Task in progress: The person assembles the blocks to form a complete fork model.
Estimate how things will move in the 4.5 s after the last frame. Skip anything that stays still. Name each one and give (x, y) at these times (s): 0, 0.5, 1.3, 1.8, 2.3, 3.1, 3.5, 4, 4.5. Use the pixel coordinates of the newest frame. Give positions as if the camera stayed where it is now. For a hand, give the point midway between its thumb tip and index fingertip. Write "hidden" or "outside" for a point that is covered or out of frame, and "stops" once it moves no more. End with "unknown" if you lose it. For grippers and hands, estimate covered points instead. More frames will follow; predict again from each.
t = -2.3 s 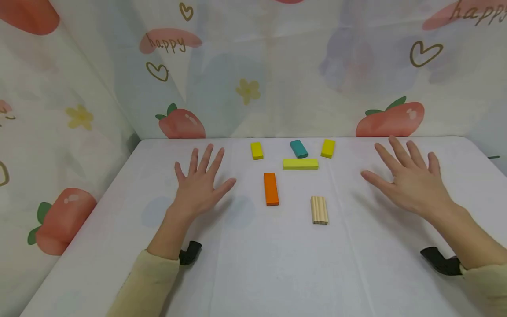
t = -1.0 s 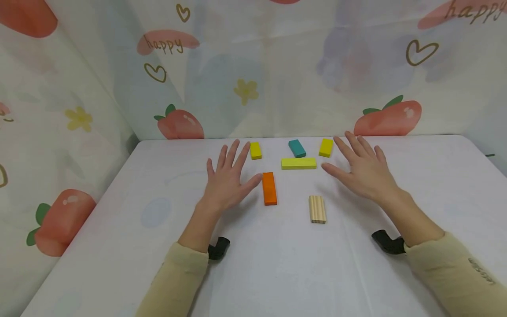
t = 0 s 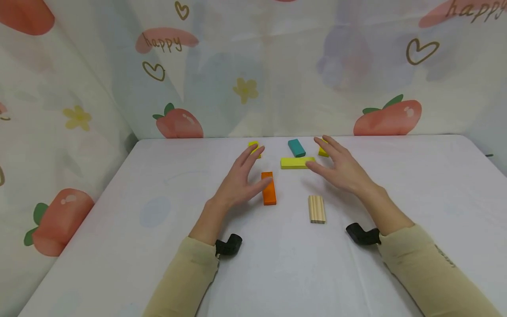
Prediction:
long orange block: (269, 188) (269, 188) (269, 188) (269, 188) (268, 188) (270, 188) (276, 189) (284, 188) (291, 187)
left hand: (276, 162) (279, 171) (281, 188) (278, 190) (278, 191) (280, 191) (286, 191) (294, 189) (300, 189)
right hand: (319, 151) (313, 157) (311, 164) stops

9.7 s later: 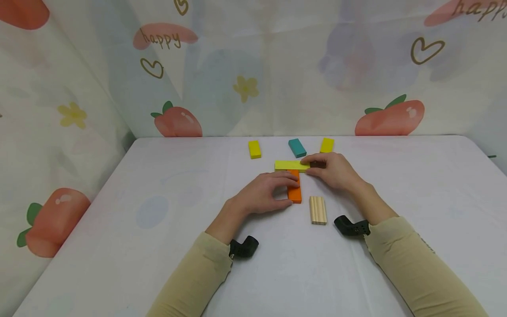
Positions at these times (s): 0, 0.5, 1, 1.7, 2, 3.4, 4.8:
left hand: (305, 194) (304, 194) (304, 194) (299, 179) (298, 174) (305, 174) (304, 178)
right hand: (313, 167) (313, 167) (313, 167) (315, 162) (316, 160) (323, 183) (323, 213)

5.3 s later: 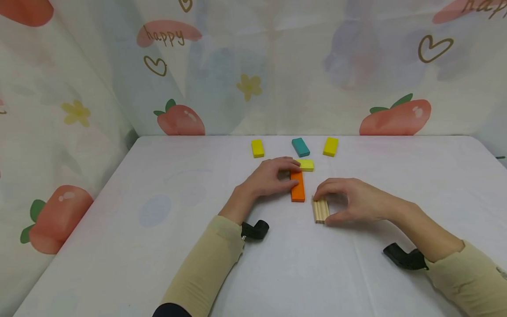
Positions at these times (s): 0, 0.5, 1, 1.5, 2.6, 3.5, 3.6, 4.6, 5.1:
striped natural wood block: (321, 210) (320, 205) (318, 202) (313, 202) (301, 213) (301, 215) (301, 215) (301, 212) (300, 211)
right hand: (326, 212) (327, 208) (326, 204) (321, 205) (308, 217) stops

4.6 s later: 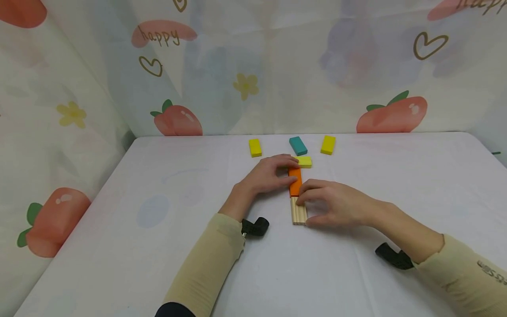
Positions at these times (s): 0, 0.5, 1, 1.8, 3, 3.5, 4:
right hand: (310, 216) (310, 214) (309, 213) (309, 213) (311, 199) (319, 181) (325, 161)

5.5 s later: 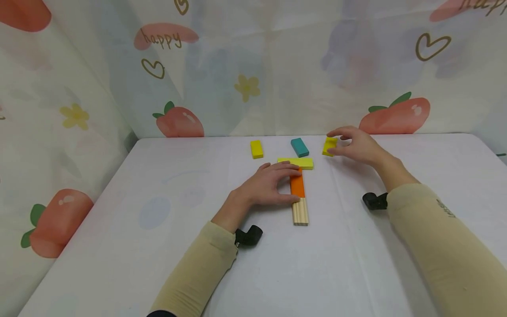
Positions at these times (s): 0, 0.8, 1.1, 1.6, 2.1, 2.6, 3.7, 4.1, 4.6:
short yellow block: (330, 146) (329, 146) (329, 147) (328, 146) (322, 149) (315, 150) (310, 150) stops
right hand: (335, 144) (336, 149) (337, 148) (336, 148) (330, 150) (323, 151) (318, 152) stops

